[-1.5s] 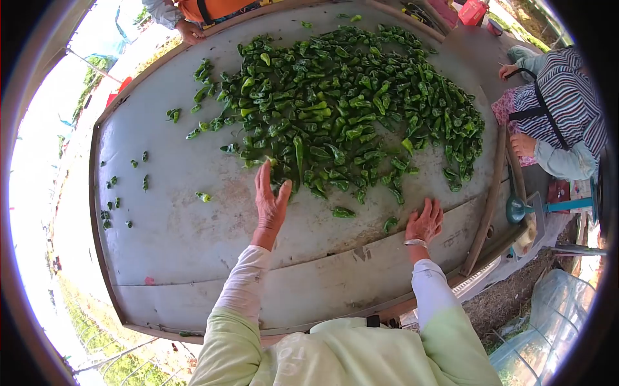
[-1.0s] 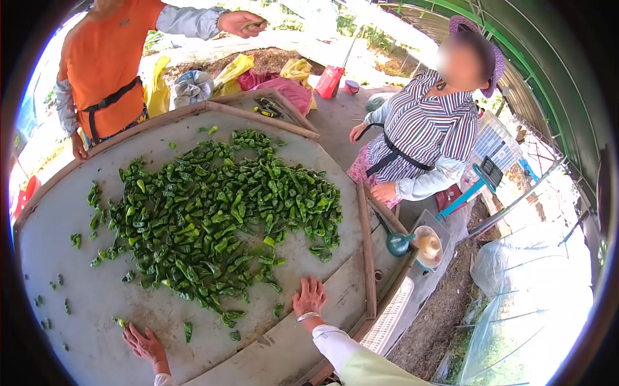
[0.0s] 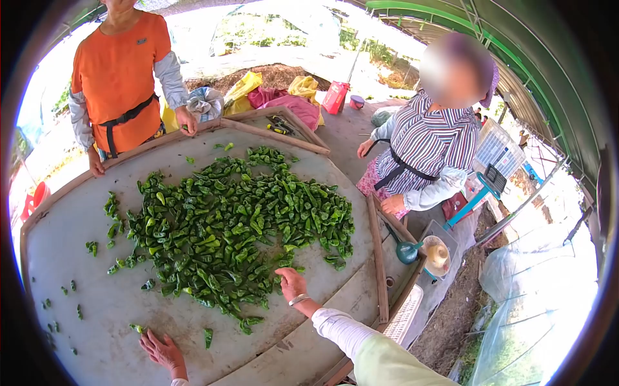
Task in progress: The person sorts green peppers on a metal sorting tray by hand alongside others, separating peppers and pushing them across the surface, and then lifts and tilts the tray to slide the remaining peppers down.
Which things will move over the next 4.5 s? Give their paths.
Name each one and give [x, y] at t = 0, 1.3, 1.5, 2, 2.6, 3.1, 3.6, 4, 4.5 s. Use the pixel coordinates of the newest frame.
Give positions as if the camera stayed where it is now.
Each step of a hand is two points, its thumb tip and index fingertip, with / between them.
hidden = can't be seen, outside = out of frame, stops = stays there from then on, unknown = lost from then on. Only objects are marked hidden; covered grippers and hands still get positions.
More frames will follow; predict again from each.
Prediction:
pile of green peppers: [237, 227] [222, 241] [218, 241] [221, 240] [222, 250] stops
small dark green pepper: hidden hidden hidden [272, 238] [249, 268] [262, 281] [274, 288] [275, 289] [414, 327]
right hand: [282, 278]/[278, 270] [280, 268]/[277, 253] [263, 268]/[260, 253] [267, 239]/[269, 233] [252, 270]/[249, 263] [263, 275]/[257, 270] [276, 287]/[268, 277] [280, 291]/[272, 278] [413, 326]/[411, 318]

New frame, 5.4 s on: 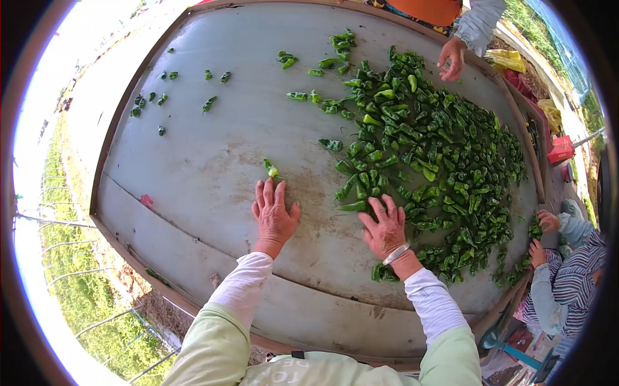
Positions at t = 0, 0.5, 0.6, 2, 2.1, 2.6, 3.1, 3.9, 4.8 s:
pile of green peppers: [430, 159] [437, 153] [437, 154] [458, 175] [457, 178] [456, 167] [453, 164] [461, 183] [448, 158]
right hand: [368, 233]/[365, 218] [449, 145]/[464, 135] [439, 142]/[451, 133] [467, 209]/[475, 194] [479, 209]/[487, 197] [447, 168]/[459, 151] [371, 135]/[375, 114] [481, 210]/[483, 200] [420, 147]/[413, 131]

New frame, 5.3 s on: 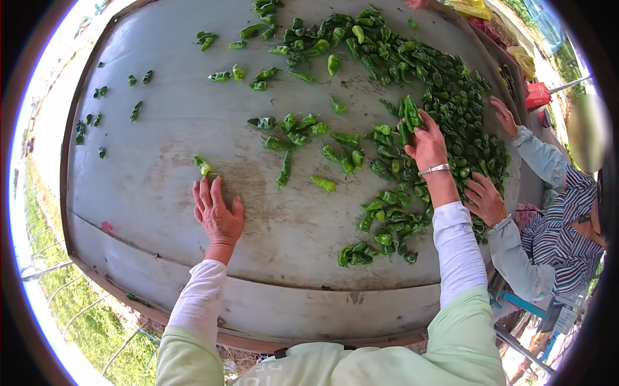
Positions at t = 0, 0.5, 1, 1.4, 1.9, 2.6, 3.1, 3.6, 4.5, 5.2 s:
pile of green peppers: [430, 125] [435, 135] [438, 147] [436, 148] [437, 162] [462, 194] stops
right hand: [416, 129]/[418, 110] [438, 142]/[439, 126] [420, 166]/[421, 156] [419, 173]/[423, 162] [395, 173]/[395, 164] [430, 208]/[433, 208] [416, 316]/[415, 311] [340, 381]/[344, 374] [402, 272]/[418, 267] [401, 273]/[420, 267]

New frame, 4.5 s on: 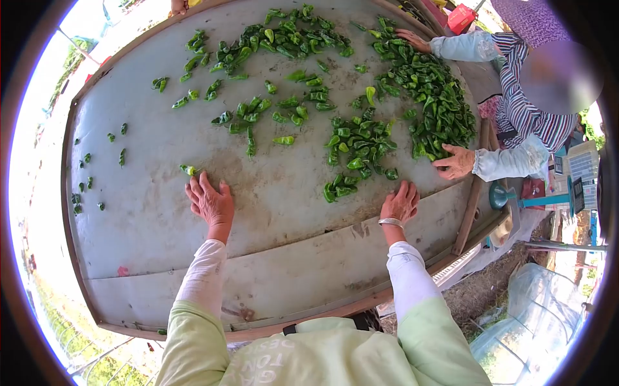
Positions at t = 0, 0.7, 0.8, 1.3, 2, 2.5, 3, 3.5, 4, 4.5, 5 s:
pile of green peppers: [411, 101] [402, 101] [400, 105] [401, 102] [406, 106] [390, 101] [390, 101] [390, 101] [390, 101] [393, 106] [374, 97]
small yellow-green pepper: [189, 170] [189, 170] [189, 170] [186, 144] hidden hidden hidden hidden hidden hidden hidden
left hand: [223, 185]/[203, 173] [307, 106]/[284, 89] [340, 122]/[325, 99] [197, 136]/[179, 132] [372, 182]/[383, 154] [326, 100]/[308, 80] [206, 82]/[181, 83] [290, 92]/[280, 70] [300, 109]/[295, 106] [323, 156]/[325, 131] [325, 108]/[320, 101]

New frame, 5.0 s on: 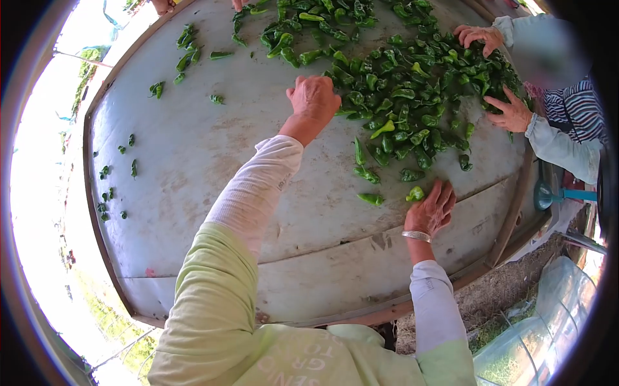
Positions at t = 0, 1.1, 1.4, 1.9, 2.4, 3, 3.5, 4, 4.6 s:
left hand: [335, 95]/[328, 86] [162, 300]/[163, 299] [187, 344]/[181, 345] [214, 295]/[196, 282] [254, 276]/[229, 258] [275, 212]/[247, 199] [269, 198]/[242, 195] stops
right hand: [422, 198]/[439, 181] [426, 197]/[439, 181] [427, 196]/[440, 181] [487, 250]/[482, 245] [410, 301]/[416, 291] [382, 265]/[380, 247] [421, 151]/[418, 134] [476, 186]/[486, 168] [383, 231]/[368, 213]

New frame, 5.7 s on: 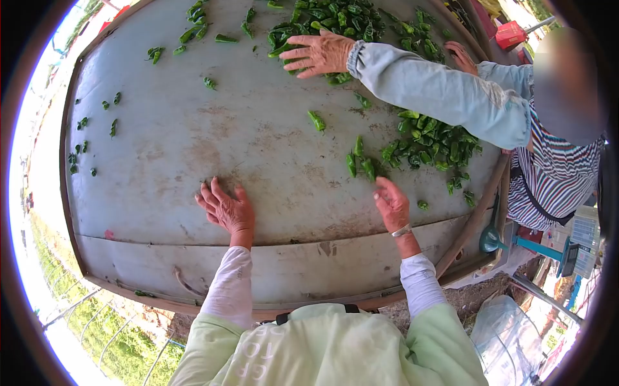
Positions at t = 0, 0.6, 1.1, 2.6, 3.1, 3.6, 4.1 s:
right hand: [377, 198]/[379, 179] [368, 179]/[372, 156] [422, 209]/[432, 196] [412, 203]/[414, 196] [426, 162]/[428, 153] [409, 155]/[418, 150] [418, 159]/[424, 151]

